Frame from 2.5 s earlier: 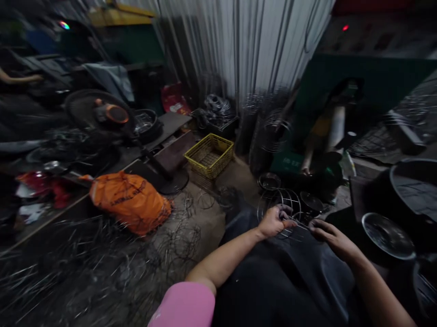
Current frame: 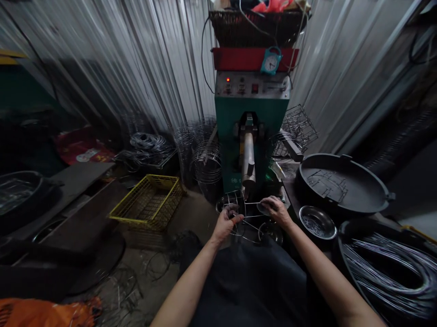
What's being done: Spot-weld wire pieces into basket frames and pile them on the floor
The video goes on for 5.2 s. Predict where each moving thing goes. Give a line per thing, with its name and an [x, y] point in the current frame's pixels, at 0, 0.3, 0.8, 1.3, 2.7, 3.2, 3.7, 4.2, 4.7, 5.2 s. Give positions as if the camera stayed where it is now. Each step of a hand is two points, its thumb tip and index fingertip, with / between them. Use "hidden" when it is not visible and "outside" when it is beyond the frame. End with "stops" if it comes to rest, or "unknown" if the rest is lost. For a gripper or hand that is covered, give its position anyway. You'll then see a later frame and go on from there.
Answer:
wire basket frame: [242, 216] [243, 214] [242, 214] [245, 220] [242, 210] [243, 209] [242, 208] [241, 225] [239, 266] [242, 262]
left hand: [243, 215]/[238, 206] [243, 212]/[239, 204] [243, 211]/[239, 203] [240, 206]/[239, 203] [239, 199]/[238, 199] [239, 196]/[239, 197] [240, 195]/[239, 197] [229, 216]/[230, 215] [214, 230]/[224, 234] [220, 258]/[223, 254]
right hand: [263, 203]/[260, 204] [263, 200]/[260, 202] [263, 199]/[261, 200] [258, 215]/[255, 215] [259, 202]/[256, 203] [259, 200]/[257, 202] [258, 201]/[256, 202] [281, 226]/[274, 219] [283, 283]/[277, 279] [253, 234]/[252, 232]

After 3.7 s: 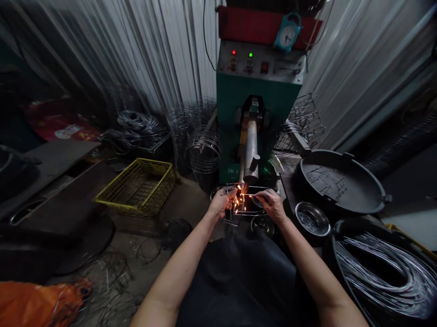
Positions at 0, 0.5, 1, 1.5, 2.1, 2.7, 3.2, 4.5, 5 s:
wire basket frame: [239, 202] [237, 220] [234, 264] [237, 258] [246, 253] [244, 239] [245, 213] [244, 202] [245, 200]
left hand: [238, 189]/[236, 190] [225, 211]/[226, 209] [208, 224]/[219, 228] [213, 252]/[216, 247] [231, 265]/[235, 251] [247, 253]/[244, 249] [248, 221]/[245, 223] [245, 199]/[241, 201] [244, 207]/[240, 203]
right hand: [257, 195]/[255, 196] [281, 224]/[273, 216] [283, 290]/[275, 283] [251, 232]/[250, 230] [259, 223]/[261, 220] [260, 218]/[260, 215] [258, 197]/[259, 197] [253, 184]/[257, 186] [260, 185]/[259, 185]

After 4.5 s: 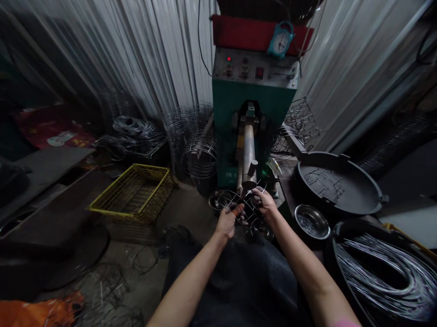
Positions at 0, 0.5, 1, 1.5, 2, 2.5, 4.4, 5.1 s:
wire basket frame: [243, 207] [245, 205] [245, 206] [243, 207] [243, 205] [241, 209] hidden [249, 322]

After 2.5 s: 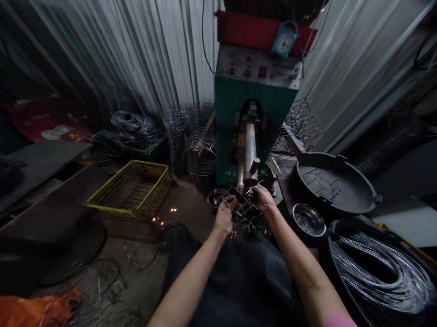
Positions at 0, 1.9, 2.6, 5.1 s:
wire basket frame: [242, 207] hidden [249, 314] [238, 252]

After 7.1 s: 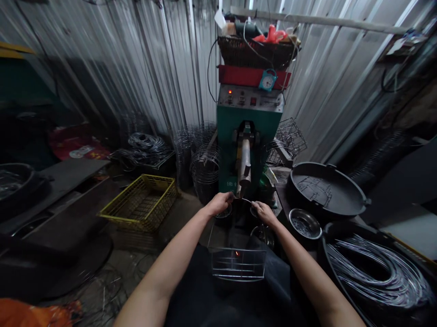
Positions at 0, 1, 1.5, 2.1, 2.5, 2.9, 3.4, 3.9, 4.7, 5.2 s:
wire basket frame: [238, 247] [229, 262] [228, 250] [227, 265] [228, 265] [226, 244] [226, 259] [226, 254] [226, 244] [226, 222]
left hand: [232, 201]/[236, 200] [231, 211]/[235, 207] [193, 258]/[204, 266] [210, 278]/[206, 265] [212, 280]/[210, 269] [223, 258]/[217, 252] [223, 269]/[219, 263] [224, 271]/[219, 265] [224, 256]/[220, 250] [224, 231]/[221, 227]
right hand: [253, 202]/[253, 210] [251, 217]/[248, 219] [264, 223]/[258, 220] [300, 228]/[296, 224] [302, 227]/[300, 227] [274, 244]/[272, 246] [280, 266]/[278, 266] [249, 234]/[250, 241] [250, 226]/[249, 233] [247, 209]/[246, 214]

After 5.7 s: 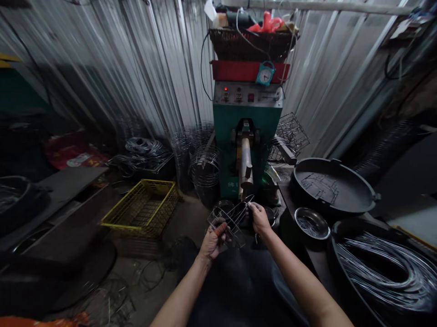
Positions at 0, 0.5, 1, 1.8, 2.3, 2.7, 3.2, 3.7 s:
wire basket frame: [229, 222] [230, 223] [226, 222] [244, 262] [238, 253] [235, 251] [235, 249] [233, 253]
left hand: [227, 225]/[223, 221] [227, 224]/[223, 220] [223, 219]/[220, 216] [226, 267]/[234, 254] [246, 281]/[243, 266] [240, 259]/[232, 244] [235, 255]/[226, 243] [228, 263]/[221, 253]
right hand: [248, 203]/[248, 207] [250, 201]/[252, 200] [248, 199]/[245, 199] [257, 249]/[252, 250] [263, 222]/[260, 217] [308, 226]/[308, 226] [310, 221]/[308, 219] [291, 271]/[290, 271]

